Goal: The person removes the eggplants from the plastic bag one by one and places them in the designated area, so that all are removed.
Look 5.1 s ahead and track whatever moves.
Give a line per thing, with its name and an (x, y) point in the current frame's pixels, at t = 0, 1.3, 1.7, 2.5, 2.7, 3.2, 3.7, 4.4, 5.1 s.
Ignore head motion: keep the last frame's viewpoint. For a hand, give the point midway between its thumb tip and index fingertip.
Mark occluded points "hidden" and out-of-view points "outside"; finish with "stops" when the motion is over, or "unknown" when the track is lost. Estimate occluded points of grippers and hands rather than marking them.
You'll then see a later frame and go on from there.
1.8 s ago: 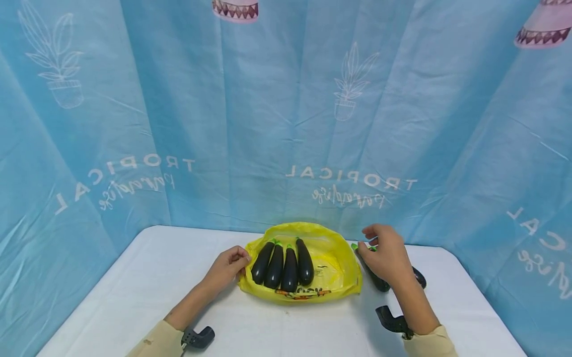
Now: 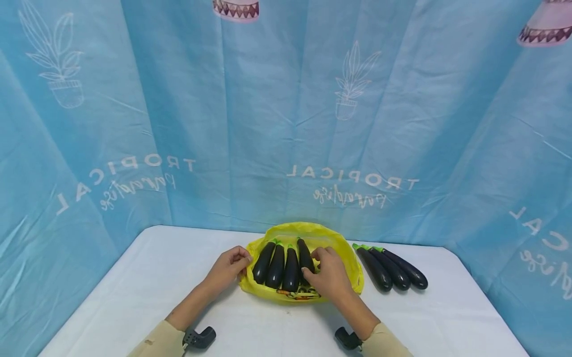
dark purple eggplant with green stem: (306, 261) (306, 258) (307, 256) (309, 258) (312, 259) (319, 257) (340, 257) (363, 250) (385, 246)
right hand: (301, 262) (305, 265) (306, 264) (311, 266) (314, 266) (322, 265) (343, 266) (367, 257) (388, 253)

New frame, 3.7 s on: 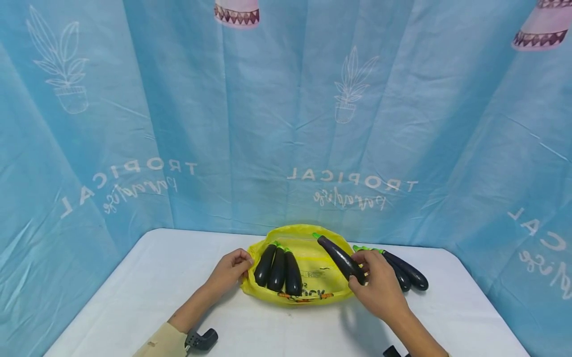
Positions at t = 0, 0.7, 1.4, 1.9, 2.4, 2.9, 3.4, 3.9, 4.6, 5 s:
dark purple eggplant with green stem: (341, 258) (364, 250) (382, 246) (396, 244) (406, 248) (413, 255) (418, 258) (418, 263) stops
right hand: (344, 267) (367, 258) (388, 254) (401, 250) (412, 251) (421, 257) (426, 261) (426, 266) (424, 268) (423, 263)

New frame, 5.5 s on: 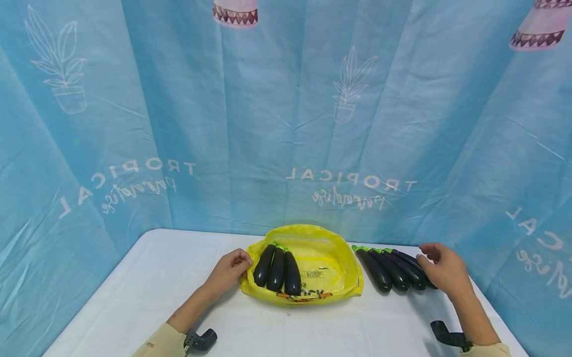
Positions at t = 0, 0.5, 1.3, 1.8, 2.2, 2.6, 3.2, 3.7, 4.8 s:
right hand: (412, 252) (390, 250) (364, 254) (347, 262) (332, 268) (317, 271) (302, 269) (293, 268) (290, 271)

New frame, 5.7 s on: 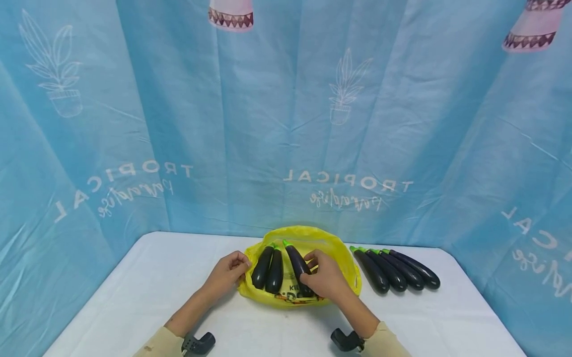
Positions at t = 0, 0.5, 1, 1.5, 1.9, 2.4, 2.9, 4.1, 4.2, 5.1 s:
dark purple eggplant with green stem: (299, 269) (302, 265) (312, 265) (327, 264) (339, 263) (353, 264) (376, 261) (417, 255) (419, 256) (437, 260)
right hand: (295, 268) (299, 266) (311, 266) (325, 265) (338, 263) (353, 264) (376, 261) (415, 253) (417, 254) (433, 261)

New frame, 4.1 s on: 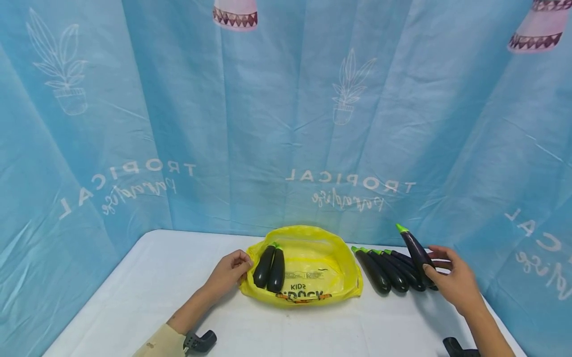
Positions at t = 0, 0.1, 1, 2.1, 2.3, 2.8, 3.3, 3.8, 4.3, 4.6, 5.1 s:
dark purple eggplant with green stem: (419, 256) (422, 257) (439, 261) (437, 273) stops
right hand: (417, 254) (419, 254) (435, 262) (438, 271) (437, 270) (434, 266) (423, 258) (403, 254) (371, 253) (353, 257) (326, 262)

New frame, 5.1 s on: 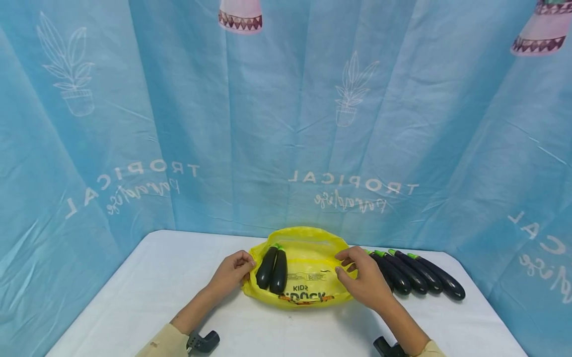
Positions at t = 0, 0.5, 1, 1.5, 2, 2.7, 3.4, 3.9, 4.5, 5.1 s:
dark purple eggplant with green stem: (279, 272) (279, 272) (279, 272) (279, 272) (279, 272) (279, 272) (284, 273) (287, 271) (289, 267) (296, 270)
right hand: (329, 263) (308, 265) (294, 266) (284, 265) (276, 265) (273, 262) (277, 266) (280, 263) (284, 261) (292, 265)

